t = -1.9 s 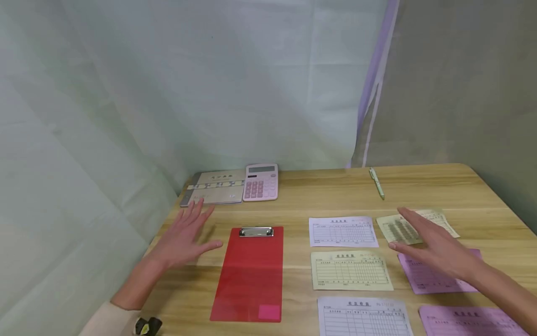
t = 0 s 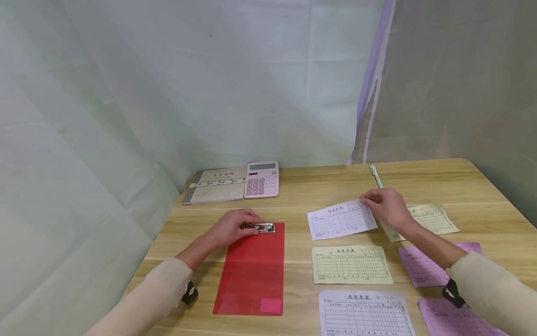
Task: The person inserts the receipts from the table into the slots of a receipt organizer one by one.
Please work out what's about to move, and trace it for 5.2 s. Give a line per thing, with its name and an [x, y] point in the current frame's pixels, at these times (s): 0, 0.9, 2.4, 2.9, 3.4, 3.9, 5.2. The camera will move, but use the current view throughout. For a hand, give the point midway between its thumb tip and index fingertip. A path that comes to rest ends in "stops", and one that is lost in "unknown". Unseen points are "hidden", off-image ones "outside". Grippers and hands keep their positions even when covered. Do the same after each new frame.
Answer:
white receipt: [341, 219] [289, 234] [256, 241] stops
right hand: [353, 201] [300, 213] [271, 229] [270, 229] [269, 229] [268, 229] [278, 225]

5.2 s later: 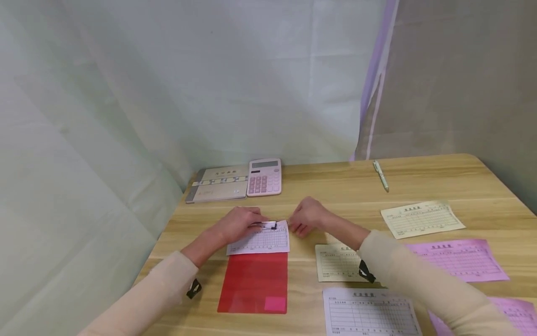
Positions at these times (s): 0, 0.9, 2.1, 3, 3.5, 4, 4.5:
yellow receipt: [346, 263] [346, 263] [356, 261] [304, 246] [288, 253] [280, 248] [267, 248]
right hand: [281, 223] [344, 222] [371, 246] [321, 230] [303, 236] [296, 232] [282, 230]

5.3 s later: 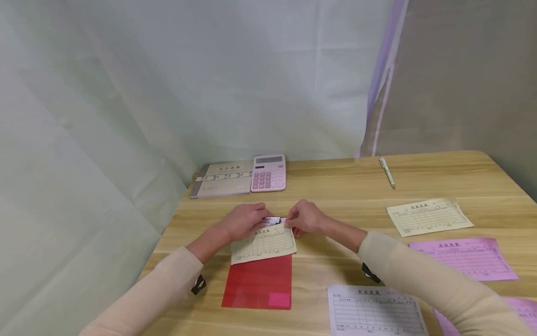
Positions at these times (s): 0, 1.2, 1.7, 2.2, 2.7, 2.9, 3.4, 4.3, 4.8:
right hand: [277, 228] [277, 225] [278, 224] [278, 220] [276, 223] [277, 224] [277, 223] [277, 223] [285, 217]

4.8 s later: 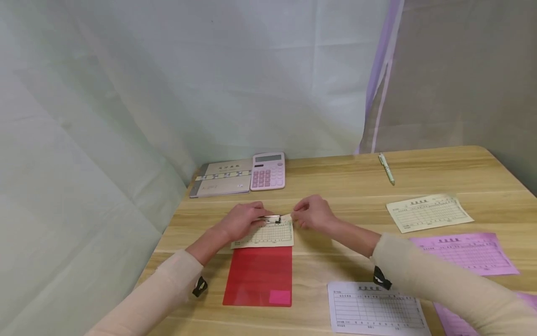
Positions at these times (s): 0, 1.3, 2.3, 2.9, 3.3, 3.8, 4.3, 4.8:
white receipt: [376, 307] [376, 307] [365, 275] [331, 238] [331, 237] [317, 229] [291, 238] [272, 240]
right hand: [284, 215] [386, 274] [385, 255] [346, 221] [343, 223] [330, 212] [300, 219] [283, 220]

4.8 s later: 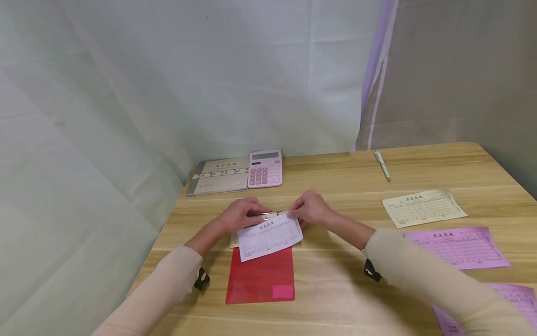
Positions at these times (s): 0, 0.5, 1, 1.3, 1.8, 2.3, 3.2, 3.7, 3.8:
white receipt: [269, 237] [265, 238] [263, 235] [261, 231] stops
right hand: [281, 217] [277, 219] [275, 219] [274, 219] [277, 219] [276, 218] [277, 216] [294, 200] [304, 189]

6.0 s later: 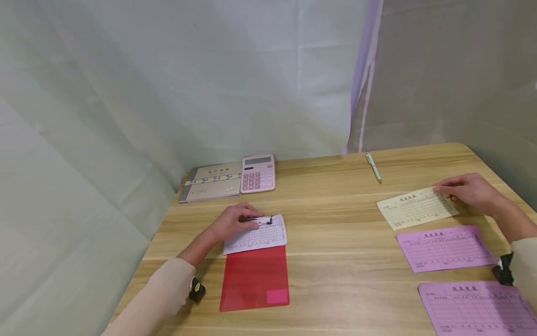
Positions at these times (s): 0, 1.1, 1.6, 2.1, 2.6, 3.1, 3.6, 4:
yellow receipt: [417, 208] [345, 209] [303, 237] [299, 248] [295, 250] [273, 243] [266, 243] [257, 244]
right hand: [431, 187] [357, 188] [314, 216] [310, 226] [304, 225] [286, 224] [277, 224] [269, 224]

